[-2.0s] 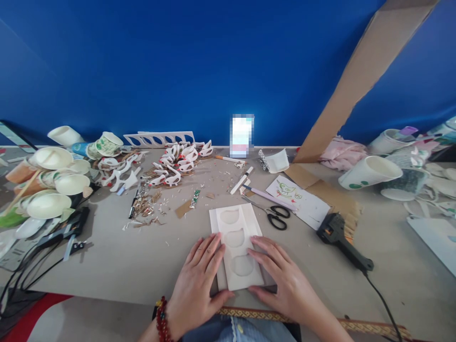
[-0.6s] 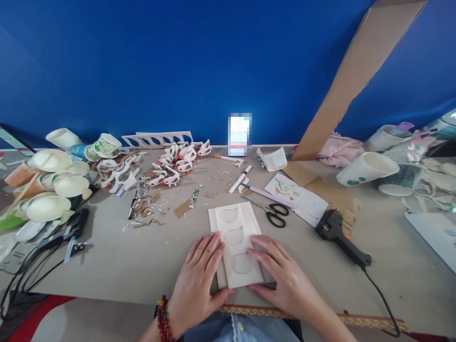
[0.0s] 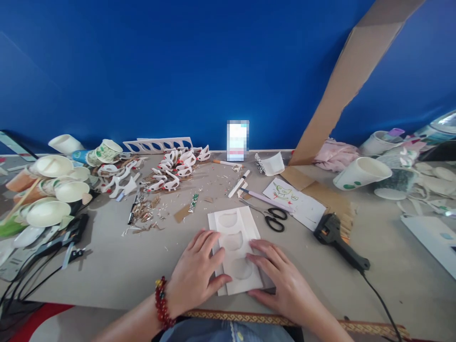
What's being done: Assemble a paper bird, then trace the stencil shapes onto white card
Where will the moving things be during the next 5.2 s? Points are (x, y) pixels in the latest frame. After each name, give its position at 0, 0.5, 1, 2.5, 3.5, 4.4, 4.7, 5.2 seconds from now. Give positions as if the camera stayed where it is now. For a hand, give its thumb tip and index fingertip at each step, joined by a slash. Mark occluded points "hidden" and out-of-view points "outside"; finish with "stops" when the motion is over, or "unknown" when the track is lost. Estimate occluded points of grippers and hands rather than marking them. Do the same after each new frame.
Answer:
white card sheet: (252, 230) (255, 244) (254, 249) (261, 272) (244, 261) (249, 260) (252, 258) (256, 262)
lavender craft knife: (264, 199) (264, 199) hidden (258, 243) (265, 267) (277, 281) (270, 260) (260, 241)
left hand: (230, 277)/(226, 254) (237, 280)/(239, 235) (236, 281)/(241, 233) (236, 282)/(244, 231) (238, 282)/(244, 230) (237, 281)/(244, 237) stops
right hand: (254, 285)/(248, 260) (256, 280)/(250, 250) (260, 193)/(257, 193) (248, 229)/(238, 218) (255, 246)/(243, 234) (263, 261)/(251, 244) (258, 244)/(248, 232) (248, 229)/(241, 217)

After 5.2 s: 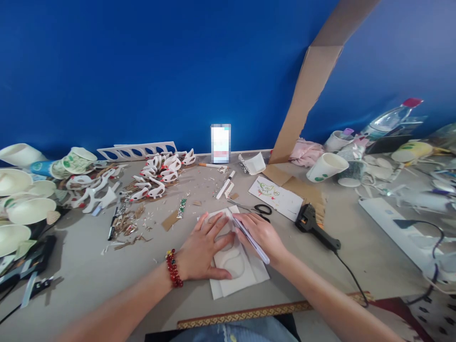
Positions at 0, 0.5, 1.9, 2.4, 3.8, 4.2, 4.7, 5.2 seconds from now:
white card sheet: (248, 258) hidden (241, 255) (239, 253) (244, 251) (247, 252) (250, 262) (243, 260)
lavender craft knife: (249, 237) (248, 237) (265, 270) (269, 279) outside outside (286, 232) (263, 208)
right hand: (238, 228)/(230, 217) (238, 227)/(229, 217) (253, 253)/(241, 241) (255, 261)/(243, 248) (282, 318)/(263, 295) (305, 341)/(284, 315) (286, 215)/(268, 207) (260, 198)/(249, 193)

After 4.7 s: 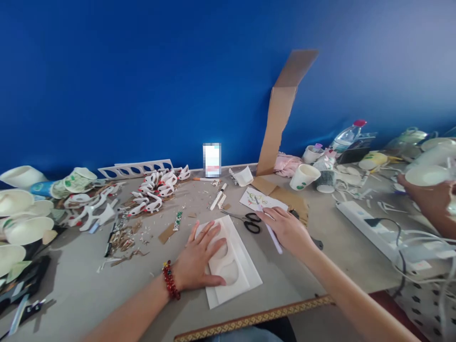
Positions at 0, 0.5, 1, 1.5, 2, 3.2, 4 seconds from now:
white stencil with three cutouts: (226, 260) (221, 257) (219, 256) (209, 244) (193, 238) (185, 223) (194, 209)
white card sheet: (239, 258) (232, 257) (232, 257) (232, 257) (228, 257) (228, 260) (230, 262)
lavender craft knife: (273, 236) (253, 215) (213, 198) (216, 189) stops
left hand: (224, 285)/(225, 240) (211, 244)/(209, 226) (210, 246)/(210, 226) (202, 232)/(196, 211) (186, 217)/(184, 204) (179, 205)/(180, 198) (187, 195)/(190, 187)
right hand: (272, 219)/(256, 214) (249, 207)/(239, 203) (223, 197)/(220, 192) (226, 221)/(221, 220) (229, 235)/(224, 218) (229, 254)/(220, 227) (234, 238)/(223, 222)

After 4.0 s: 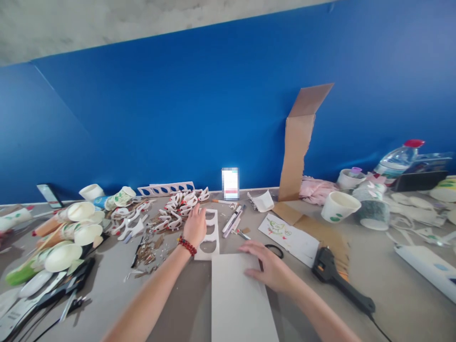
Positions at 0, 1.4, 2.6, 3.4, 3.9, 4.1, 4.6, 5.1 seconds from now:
white card sheet: (240, 299) (227, 255) (225, 251) (227, 256) (228, 260) (227, 253) stops
left hand: (204, 217)/(208, 210) (213, 251)/(216, 245) (213, 253)/(216, 252) (216, 254)/(219, 251) (221, 258)/(229, 255) (217, 256)/(222, 253) (216, 259)/(217, 266) (217, 260)/(220, 263)
right hand: (249, 272)/(238, 251) (246, 252)/(246, 254) (246, 252)/(243, 253) (245, 254)/(242, 253) (246, 257)/(236, 252) (246, 257)/(240, 251) (241, 257)/(242, 261) (243, 255)/(240, 256)

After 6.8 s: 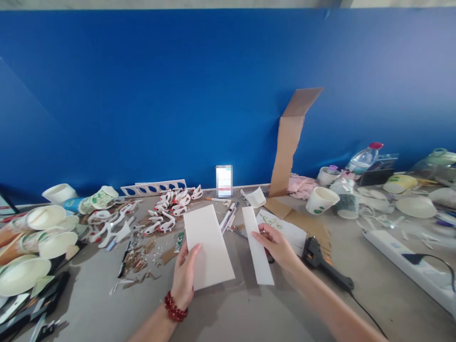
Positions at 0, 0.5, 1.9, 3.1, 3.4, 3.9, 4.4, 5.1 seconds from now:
white stencil with three cutouts: (203, 232) (203, 232) (203, 232) (203, 232) (203, 232) (203, 232) (206, 234) (221, 238)
white card sheet: (208, 247) (254, 305) (207, 237) (251, 274) (250, 288) (246, 291) stops
narrow white card strip: (257, 246) (232, 237) hidden (192, 234) stops
left hand: (202, 244)/(201, 240) (237, 312)/(247, 298) (196, 240)/(195, 235) (232, 284)/(236, 275) (207, 309)/(219, 294) (241, 326)/(243, 285) (203, 260)/(209, 258) (215, 271)/(224, 268)
right hand: (253, 232)/(256, 238) (235, 239)/(238, 240) (246, 305)/(230, 284) (266, 283)/(262, 261) (268, 295)/(260, 271) (257, 297)/(247, 276) (258, 296)/(248, 275) (262, 266)/(253, 257)

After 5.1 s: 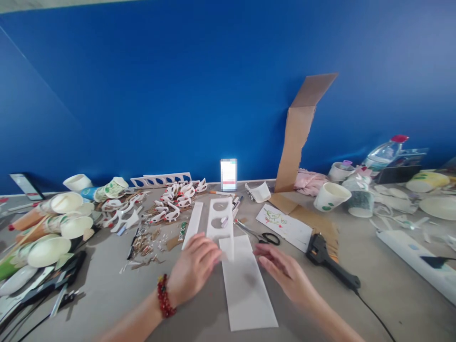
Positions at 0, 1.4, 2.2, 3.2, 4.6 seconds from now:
white stencil with three cutouts: (220, 228) (241, 274) (241, 275) (241, 276) (235, 267)
white card sheet: (244, 280) (260, 291) (261, 296) (261, 296) (250, 270)
left hand: (214, 259)/(223, 256) (239, 333)/(230, 264) (237, 337)/(230, 265) (237, 341)/(230, 267) (233, 310)/(225, 257)
right hand: (261, 257)/(253, 249) (257, 271)/(247, 248) (251, 277)/(243, 257) (252, 275)/(243, 260) (243, 228)/(238, 227)

